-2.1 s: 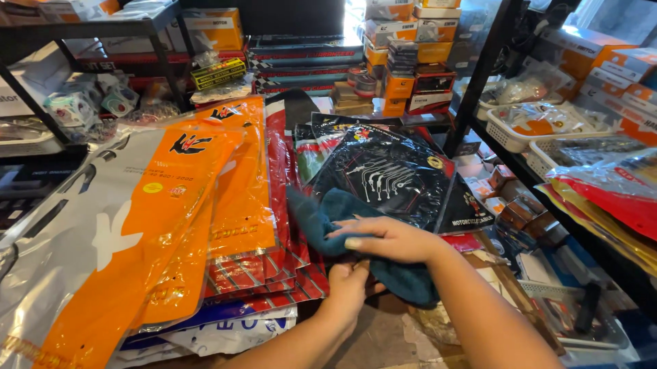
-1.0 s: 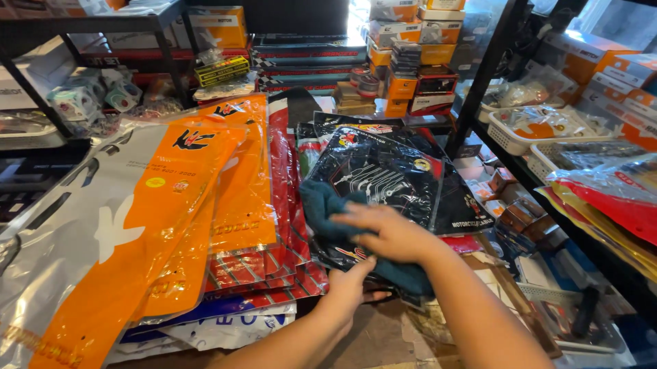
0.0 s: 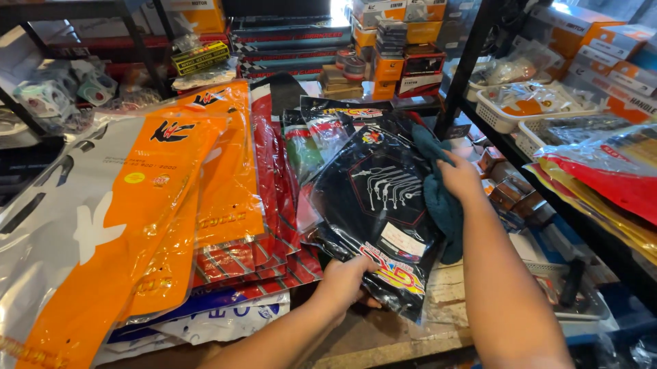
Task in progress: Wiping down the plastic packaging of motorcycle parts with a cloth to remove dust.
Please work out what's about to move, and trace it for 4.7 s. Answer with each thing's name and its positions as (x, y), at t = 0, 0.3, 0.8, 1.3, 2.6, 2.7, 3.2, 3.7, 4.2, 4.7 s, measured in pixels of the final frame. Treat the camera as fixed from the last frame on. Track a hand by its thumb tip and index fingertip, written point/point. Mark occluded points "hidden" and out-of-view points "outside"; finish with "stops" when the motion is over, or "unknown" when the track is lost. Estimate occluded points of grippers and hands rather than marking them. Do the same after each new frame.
teal cleaning cloth: (440, 195) (433, 187) (379, 199) (359, 215) (451, 200) (448, 200) (431, 203) (433, 204) (445, 177) (340, 210)
black motorcycle cable packet: (378, 213) (396, 229) (413, 230) (416, 228) (341, 177) (341, 176) (343, 174) (350, 178) (360, 190) (361, 189)
left hand: (374, 265)/(379, 270) (383, 280)/(387, 288) (379, 274)/(383, 274) (381, 273)/(381, 276) (358, 232)/(359, 219) (359, 234)/(360, 218) (359, 231)/(361, 219) (368, 238)/(364, 226) (374, 241)/(378, 243) (368, 249)/(366, 242)
right hand: (440, 162)/(440, 151) (418, 163)/(418, 153) (390, 192)/(358, 170) (354, 206)/(331, 190) (465, 165)/(470, 157) (463, 166)/(464, 158) (420, 170)/(429, 151) (428, 170)/(433, 156) (473, 144)/(484, 120) (336, 239)/(314, 212)

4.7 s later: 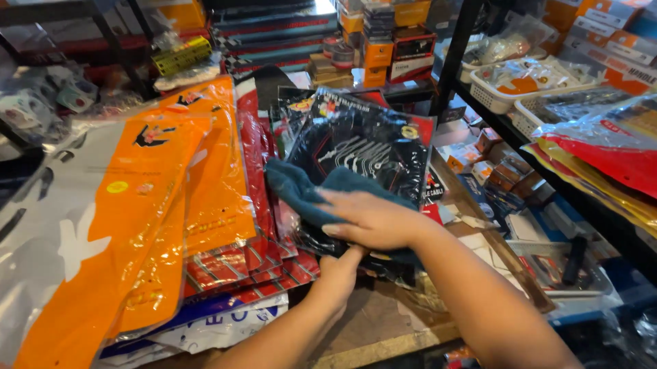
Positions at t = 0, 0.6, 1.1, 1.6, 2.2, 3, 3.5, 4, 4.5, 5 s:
teal cleaning cloth: (334, 203) (430, 196) (360, 227) (393, 248) (391, 257) (397, 255) (408, 208) (398, 186) (388, 185) (344, 214)
black motorcycle cable packet: (354, 179) (371, 197) (374, 197) (382, 196) (395, 209) (397, 205) (391, 210) (355, 187) (355, 185) (358, 180)
left hand: (365, 241)/(362, 233) (370, 251)/(368, 233) (345, 235)/(354, 223) (316, 228)/(345, 230) (347, 232)/(354, 226) (362, 233)/(364, 232) (370, 242)/(364, 230) (365, 237)/(350, 213) (387, 258)/(394, 256) (374, 248)/(378, 240)
right hand: (331, 232)/(307, 207) (420, 146)/(422, 150) (361, 247)/(338, 245) (390, 253)/(369, 253) (386, 242)/(379, 248) (388, 248)/(397, 248) (384, 170)/(379, 156) (378, 165)/(375, 153) (370, 173)/(369, 152) (339, 226)/(318, 205)

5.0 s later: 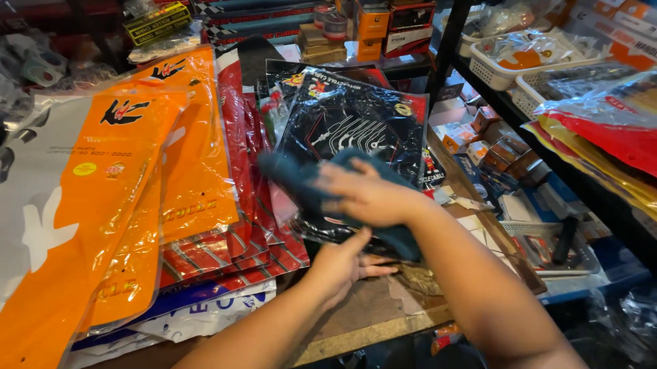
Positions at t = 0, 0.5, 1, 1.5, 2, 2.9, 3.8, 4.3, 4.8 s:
teal cleaning cloth: (339, 195) (408, 151) (347, 193) (356, 186) (357, 185) (419, 162) (352, 157) (367, 142) (410, 144)
black motorcycle cable packet: (354, 159) (351, 166) (361, 160) (361, 163) (361, 164) (356, 172) stops
right hand: (333, 208)/(310, 185) (405, 135)/(409, 121) (333, 201)/(313, 181) (339, 191)/(321, 169) (339, 190)/(322, 168) (417, 125)/(424, 117) (350, 175)/(338, 151) (351, 158)/(345, 135) (403, 123)/(406, 112)

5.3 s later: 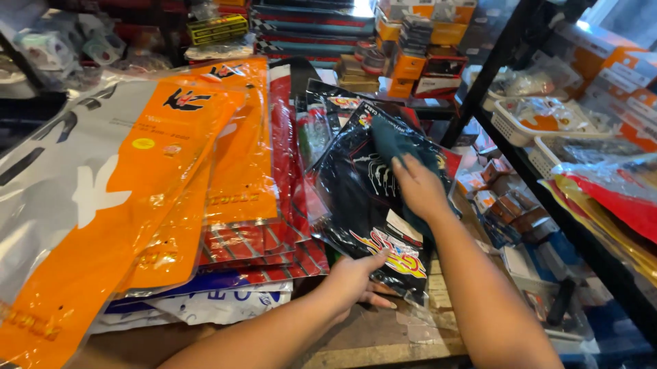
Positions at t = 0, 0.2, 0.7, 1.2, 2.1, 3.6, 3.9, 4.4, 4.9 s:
teal cleaning cloth: (402, 164) (380, 179) (351, 191) (354, 194) (352, 191) (349, 190) (349, 188) (348, 189) (361, 184)
left hand: (389, 254)/(394, 254) (391, 256)/(397, 262) (390, 253)/(397, 258) (386, 248)/(395, 255) (386, 249)/(394, 255) (386, 249)/(394, 255) (387, 249)/(396, 256) (387, 249)/(395, 255) (378, 245)/(394, 254)
right hand: (395, 164)/(400, 156) (369, 185)/(359, 172) (357, 203)/(345, 199) (355, 205)/(344, 193) (354, 207)/(340, 186) (352, 209)/(339, 188) (353, 209)/(340, 186) (353, 209)/(341, 187) (351, 214)/(339, 190)

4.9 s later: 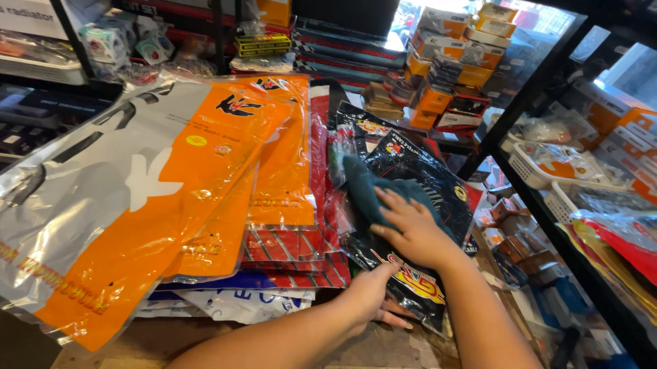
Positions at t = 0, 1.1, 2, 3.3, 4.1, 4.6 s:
teal cleaning cloth: (388, 203) (381, 214) (394, 198) (394, 217) (409, 201) (401, 190)
black motorcycle cable packet: (406, 223) (406, 222) (415, 222) (414, 221) (422, 224) (424, 224)
left hand: (400, 265)/(413, 276) (405, 272)/(419, 283) (403, 278)/(411, 282) (406, 277)/(413, 281) (410, 275)/(411, 280) (414, 275)/(416, 282)
right hand: (376, 231)/(366, 207) (372, 248)/(355, 225) (394, 218)/(383, 196) (370, 245)/(355, 222) (394, 217)/(387, 194) (402, 218)/(393, 192)

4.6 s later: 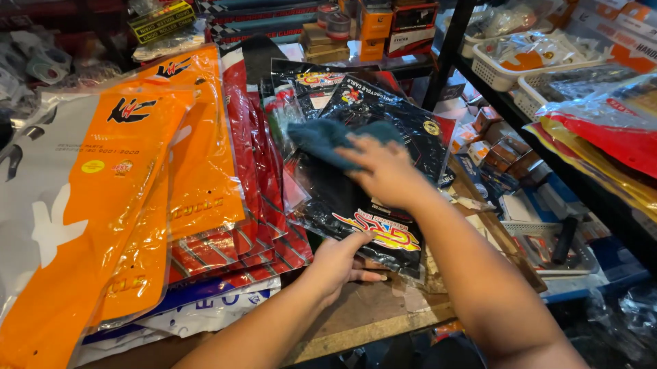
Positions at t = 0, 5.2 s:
teal cleaning cloth: (344, 146) (386, 141)
black motorcycle cable packet: (372, 176) (360, 165)

